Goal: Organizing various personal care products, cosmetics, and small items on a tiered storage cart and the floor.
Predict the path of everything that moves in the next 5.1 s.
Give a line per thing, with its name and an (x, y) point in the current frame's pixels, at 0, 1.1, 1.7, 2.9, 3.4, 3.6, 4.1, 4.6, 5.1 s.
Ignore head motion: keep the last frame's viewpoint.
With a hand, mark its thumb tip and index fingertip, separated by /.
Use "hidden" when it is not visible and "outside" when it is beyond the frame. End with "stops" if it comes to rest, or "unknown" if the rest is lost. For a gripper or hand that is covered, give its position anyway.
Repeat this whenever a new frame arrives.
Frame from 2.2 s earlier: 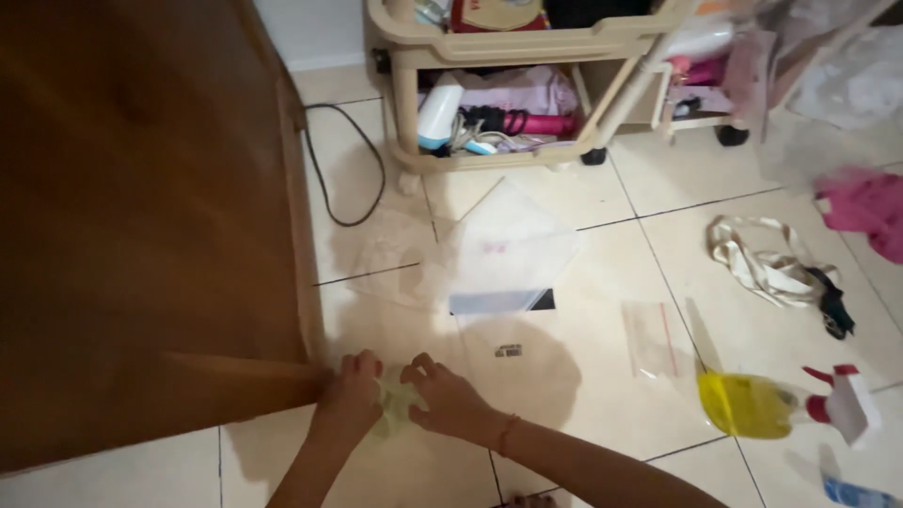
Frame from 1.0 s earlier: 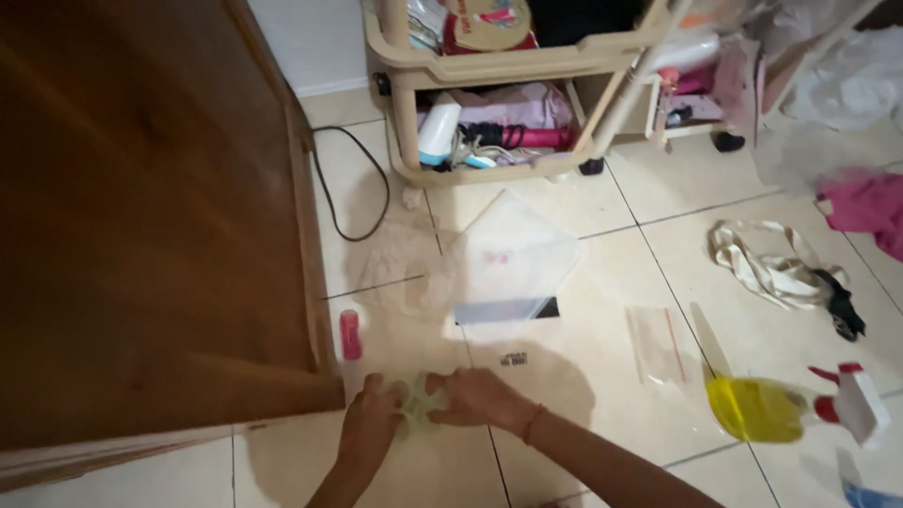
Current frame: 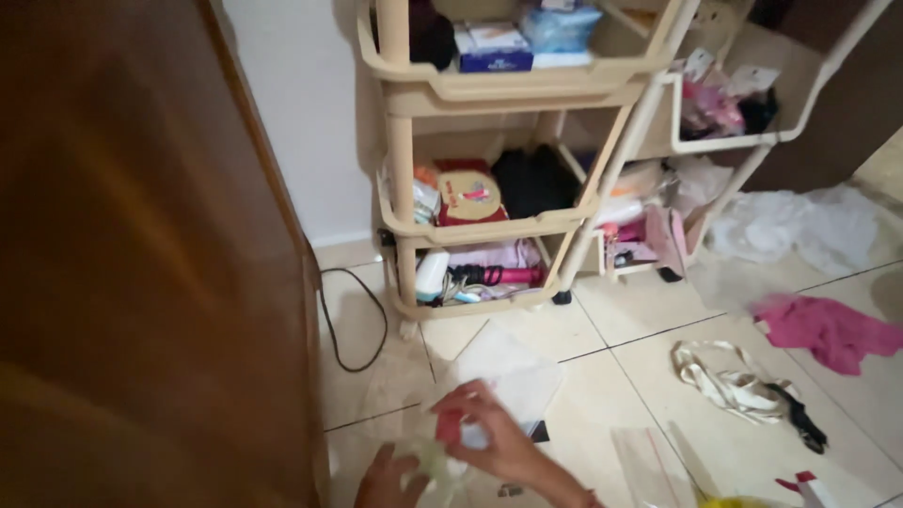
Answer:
pale green multi-slot organizer: (429, 468) (474, 103) (543, 108) (605, 88) (567, 87) (559, 91) (571, 67) (631, 57) (631, 57)
small pinkish-red bottle: (450, 423) (537, 72) (593, 28) (521, 105) (530, 102) (526, 99) (532, 92) (576, 60) (576, 60)
left hand: (422, 496)/(413, 476) (440, 101)/(438, 93) (510, 119)/(511, 101) (526, 110)/(535, 89) (534, 101)/(531, 73) (530, 106)/(527, 67) (528, 95)/(515, 53) (605, 183)/(615, 134) (725, 484)/(768, 427)
right hand: (446, 457)/(433, 420) (550, 47)/(528, 80) (610, 6)/(589, 32) (527, 86)/(535, 97) (561, 79)/(557, 67) (561, 86)/(562, 66) (557, 78)/(566, 50) (650, 289)/(670, 261) outside

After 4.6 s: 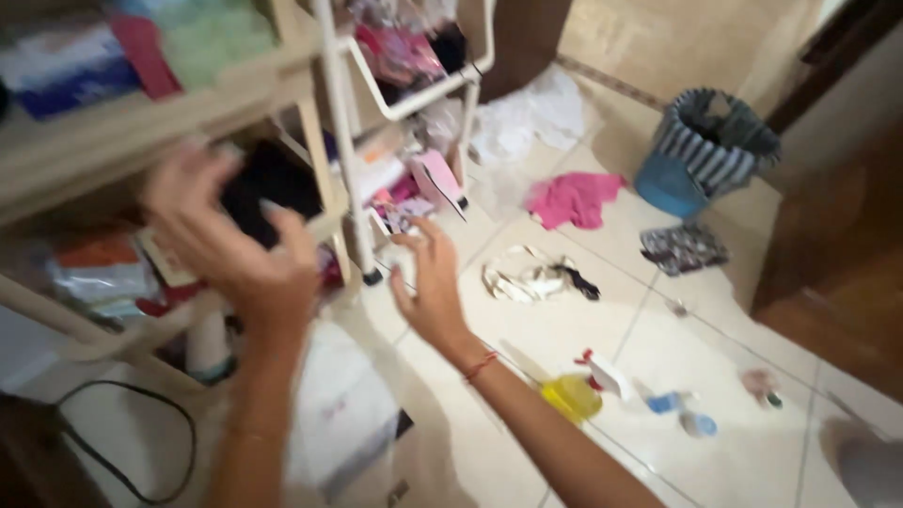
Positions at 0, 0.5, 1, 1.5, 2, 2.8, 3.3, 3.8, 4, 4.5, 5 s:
small bottles with pink and purple caps: hidden outside outside outside outside outside outside (775, 492) (696, 458) (375, 255) (12, 138)
left hand: (267, 204)/(225, 158) (508, 414)/(516, 356) (467, 426)/(461, 366) (448, 433)/(442, 375) (460, 435)/(457, 379) (461, 427)/(468, 380) (449, 432)/(458, 387) (524, 454)/(531, 412) (560, 445)/(561, 427) (323, 317)/(359, 292) (78, 311)/(121, 277)
right hand: (396, 268)/(398, 237) (614, 381)/(636, 334) (657, 426)/(674, 380) (718, 468)/(745, 428) (709, 470)/(724, 433) outside outside outside/(742, 473) (681, 493)/(655, 433) (385, 304)/(334, 258) (63, 177)/(7, 141)

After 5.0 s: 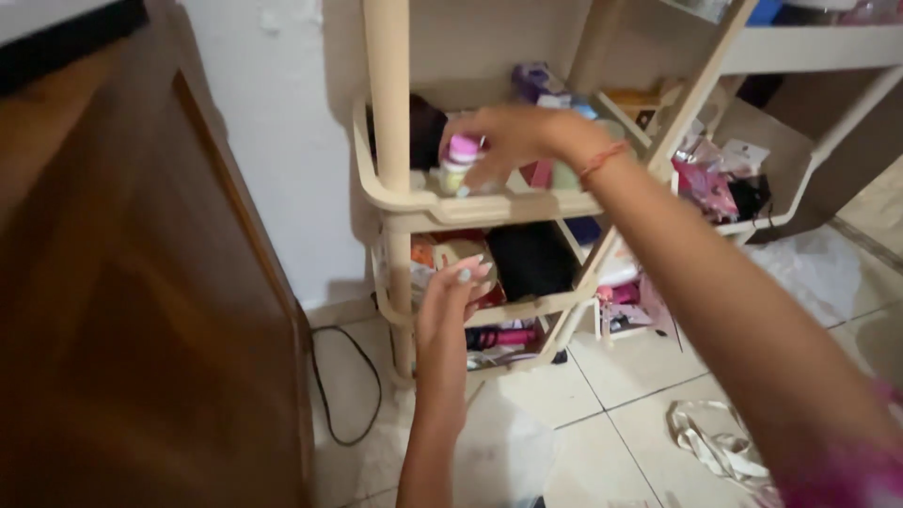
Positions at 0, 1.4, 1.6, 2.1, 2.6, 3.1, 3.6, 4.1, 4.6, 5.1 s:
left hand: (459, 279)/(480, 267) outside outside outside outside outside outside outside outside outside
right hand: (469, 190)/(447, 159) outside outside outside outside outside outside outside outside outside

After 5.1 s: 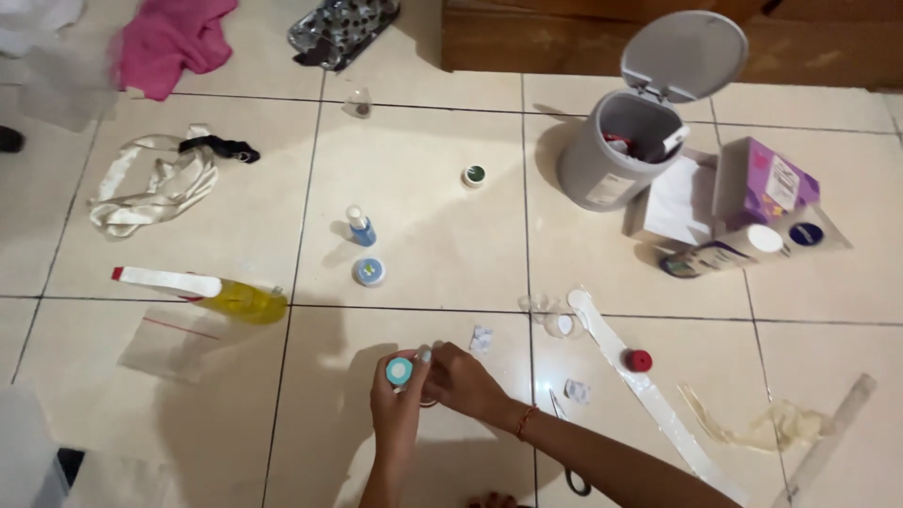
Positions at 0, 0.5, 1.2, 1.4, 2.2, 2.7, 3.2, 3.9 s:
clear plastic cup: (555, 319) (569, 309) (591, 295) (571, 323) (563, 326) (544, 306) (513, 315) (531, 308)
left hand: (422, 357)/(415, 355) (431, 377)/(422, 374) (435, 377)/(426, 374) (435, 377)/(427, 374) (432, 381)/(423, 377) stops
right hand: (421, 382)/(433, 369) (530, 319)/(532, 285) (586, 301)/(586, 282) (563, 335)/(573, 304) (549, 340)/(562, 309) (574, 283)/(532, 286) (537, 280)/(492, 271) (559, 271)/(503, 274)

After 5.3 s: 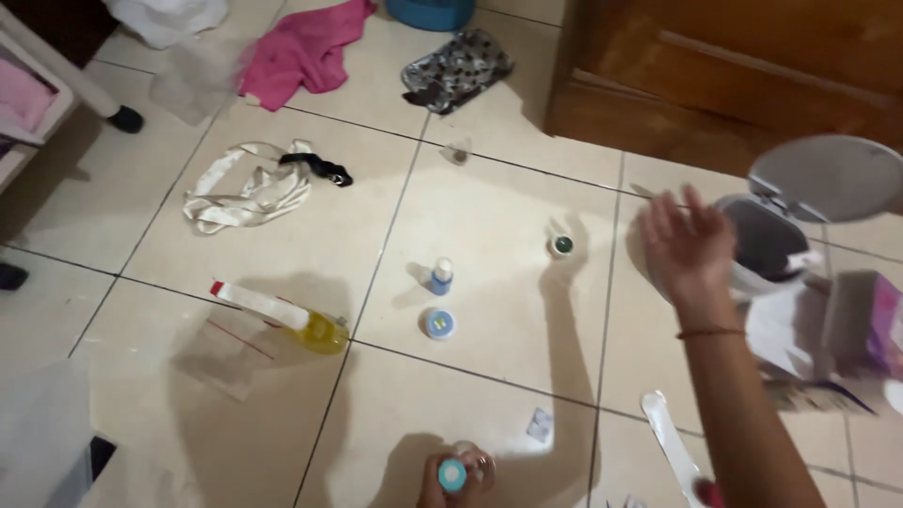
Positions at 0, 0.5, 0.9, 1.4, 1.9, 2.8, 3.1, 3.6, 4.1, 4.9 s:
small bottle with teal cap: hidden hidden hidden (476, 401) (517, 447) (471, 464) (455, 452) (483, 470) (472, 483) outside
copper wire spiral holder: hidden hidden hidden (493, 475) (493, 475) (493, 475) (493, 475) (498, 469) (487, 481) outside
clear plastic cup: (459, 150) (458, 158) (483, 185) (561, 366) (570, 493) (623, 438) (635, 425) (757, 280) hidden hidden
small copper-brown trinket: (460, 155) (470, 173) (480, 189) (559, 361) hidden hidden (489, 461) hidden hidden hidden
small white sachet: outside outside outside outside outside outside outside outside outside (638, 492)
right hand: (701, 212)/(680, 197) (460, 170)/(459, 141) (479, 205)/(489, 187) (564, 398)/(572, 341) outside/(543, 458) (618, 471)/(618, 404) (630, 458)/(634, 395) (735, 295)/(776, 271) (785, 271)/(835, 258) (630, 485)/(637, 476)

